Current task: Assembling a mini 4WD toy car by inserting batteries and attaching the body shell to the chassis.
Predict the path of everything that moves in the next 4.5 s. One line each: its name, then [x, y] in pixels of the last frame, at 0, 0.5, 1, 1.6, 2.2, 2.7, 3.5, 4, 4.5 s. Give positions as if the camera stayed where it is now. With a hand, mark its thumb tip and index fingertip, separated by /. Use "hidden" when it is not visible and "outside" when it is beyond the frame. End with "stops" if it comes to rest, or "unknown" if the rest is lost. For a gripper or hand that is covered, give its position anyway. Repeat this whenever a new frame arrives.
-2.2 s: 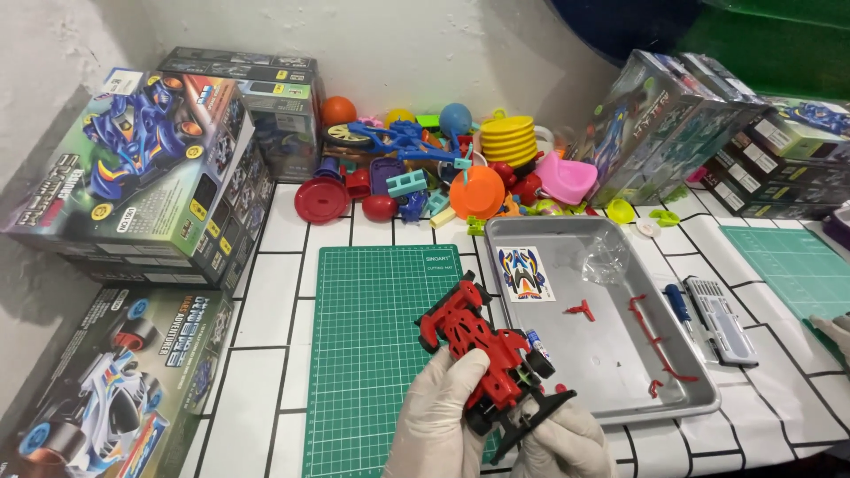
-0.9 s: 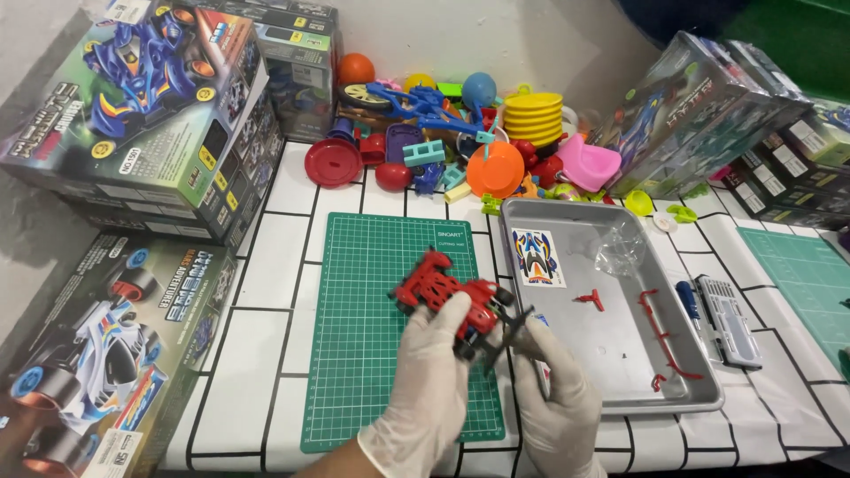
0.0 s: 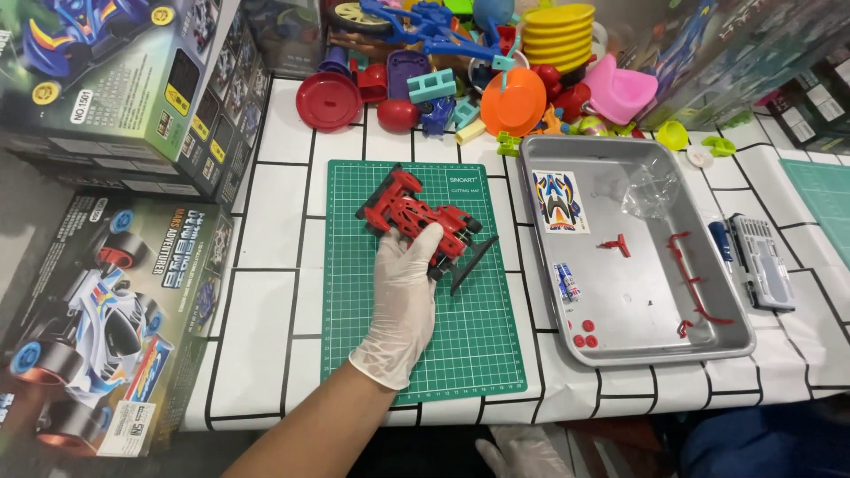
red and black mini 4WD toy car: [421, 223] [419, 230] [416, 216] [432, 215] [440, 216] [441, 217] [450, 221] stops
left hand: [435, 228]/[423, 211] [435, 231]/[420, 219] [429, 225]/[413, 209] [449, 225]/[435, 204] [457, 229]/[444, 206] [457, 232]/[442, 206] [464, 237]/[446, 207] [468, 237]/[447, 202] [462, 231]/[448, 206]

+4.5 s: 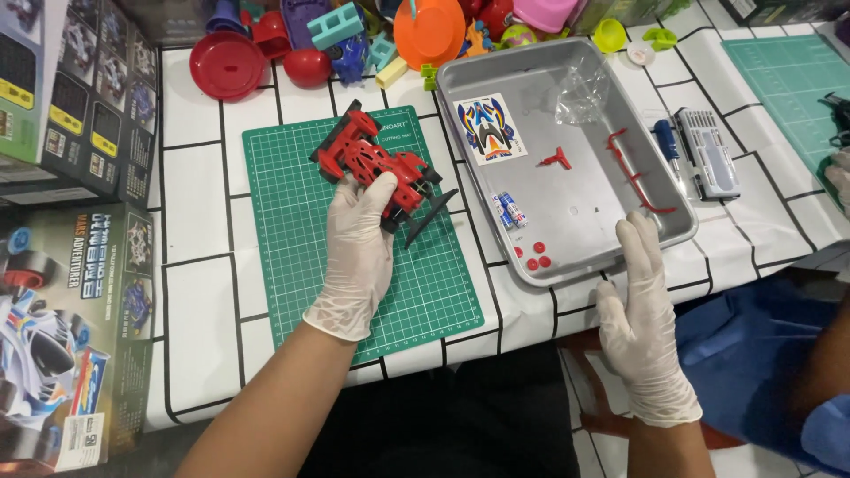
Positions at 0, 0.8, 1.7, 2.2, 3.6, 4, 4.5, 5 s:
red and black mini 4WD toy car: [377, 167] [390, 174] [417, 148] [452, 160] [412, 158] [414, 158] [420, 149] [437, 154]
left hand: [391, 176]/[376, 153] [407, 185]/[395, 163] [434, 156]/[429, 137] [465, 170]/[464, 147] [424, 157]/[427, 152] [429, 159]/[429, 146] [415, 158]/[435, 140] [410, 160]/[448, 139]
right hand: [608, 280]/[627, 228] [610, 289]/[612, 228] [600, 256]/[608, 200] [473, 244]/[507, 171] [442, 225]/[452, 191] [450, 216]/[454, 197] [459, 203]/[458, 200] [480, 203]/[484, 202]

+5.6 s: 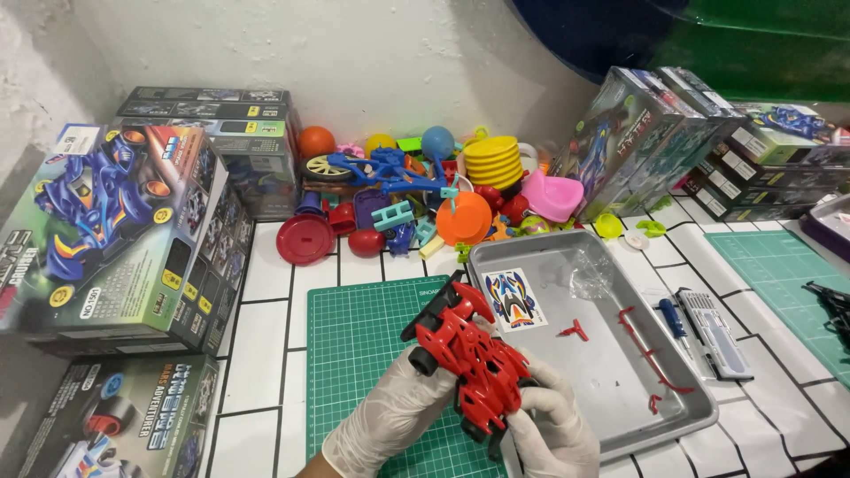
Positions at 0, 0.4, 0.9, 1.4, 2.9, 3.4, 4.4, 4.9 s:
red and black mini 4WD toy car: [473, 356] [477, 360] [478, 356] [471, 357] [467, 371] [468, 374] [474, 349] [447, 336]
left hand: [456, 360]/[481, 316] [457, 363]/[483, 326] [456, 352]/[493, 335] [454, 343]/[503, 339] [451, 353]/[497, 356] [456, 358]/[495, 357] [462, 343]/[498, 341] [459, 347]/[443, 325]
right hand: [510, 409]/[505, 403] [508, 415]/[533, 368] [513, 420]/[535, 367] [515, 408]/[518, 380] [510, 411]/[495, 391] [502, 425]/[496, 392] [490, 398]/[494, 360] [544, 366]/[543, 337]

